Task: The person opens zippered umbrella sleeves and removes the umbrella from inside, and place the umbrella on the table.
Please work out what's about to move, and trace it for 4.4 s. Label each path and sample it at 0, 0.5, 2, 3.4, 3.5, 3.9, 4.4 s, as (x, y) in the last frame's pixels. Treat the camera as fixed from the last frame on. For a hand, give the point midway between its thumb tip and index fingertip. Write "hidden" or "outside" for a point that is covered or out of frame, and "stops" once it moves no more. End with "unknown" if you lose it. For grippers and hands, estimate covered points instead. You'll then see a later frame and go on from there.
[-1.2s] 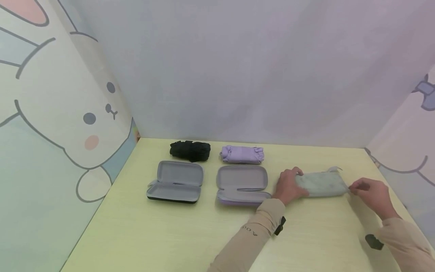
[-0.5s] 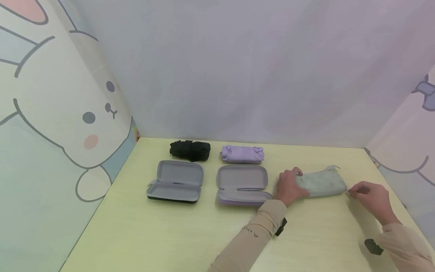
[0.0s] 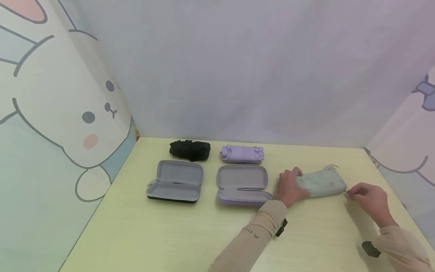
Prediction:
left hand: (309, 186) (309, 187) (309, 188) (311, 191) (311, 191) (311, 195) (312, 199)
right hand: (355, 197) (354, 198) (342, 199) (336, 202) stops

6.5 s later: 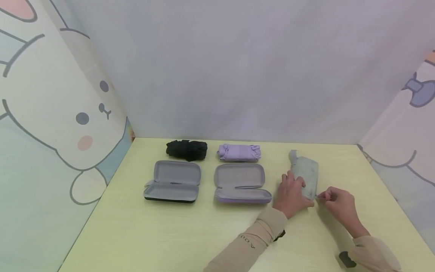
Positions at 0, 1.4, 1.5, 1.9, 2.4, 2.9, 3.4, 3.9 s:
right hand: (333, 205) (334, 210) (333, 210) (332, 211) (329, 210) (330, 210) (332, 212) (331, 215)

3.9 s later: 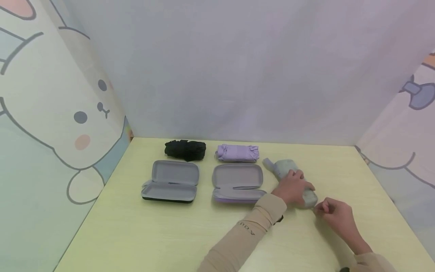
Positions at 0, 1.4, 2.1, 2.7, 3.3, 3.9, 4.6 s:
pale green zippered umbrella case: (294, 183) (294, 188) (298, 191) (303, 193) stops
left hand: (313, 198) (311, 197) (294, 183) (297, 192) stops
right hand: (329, 216) (330, 220) (341, 218) (349, 216) (348, 216) (340, 216) (322, 211)

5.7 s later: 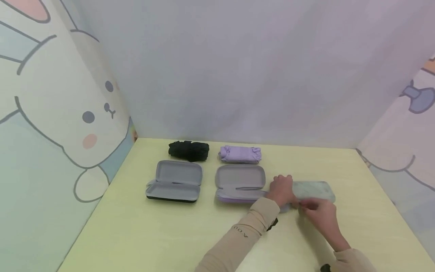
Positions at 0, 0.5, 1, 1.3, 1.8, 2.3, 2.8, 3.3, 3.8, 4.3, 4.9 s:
pale green zippered umbrella case: (307, 193) (309, 192) (309, 201) (309, 206) (309, 208) (309, 207) (306, 201) stops
light blue folded umbrella: hidden hidden (304, 192) (304, 192) (304, 192) (305, 191) (303, 188) (306, 183) (315, 164) (298, 158) (295, 161)
left hand: (298, 199) (302, 192) (314, 203) (316, 224) (306, 244) (302, 239) (298, 230) (295, 227) (294, 225) stops
right hand: (305, 209) (309, 210) (341, 196) (341, 195) (321, 195) (321, 196) (322, 193) (327, 187) (337, 170) (314, 160) (312, 165)

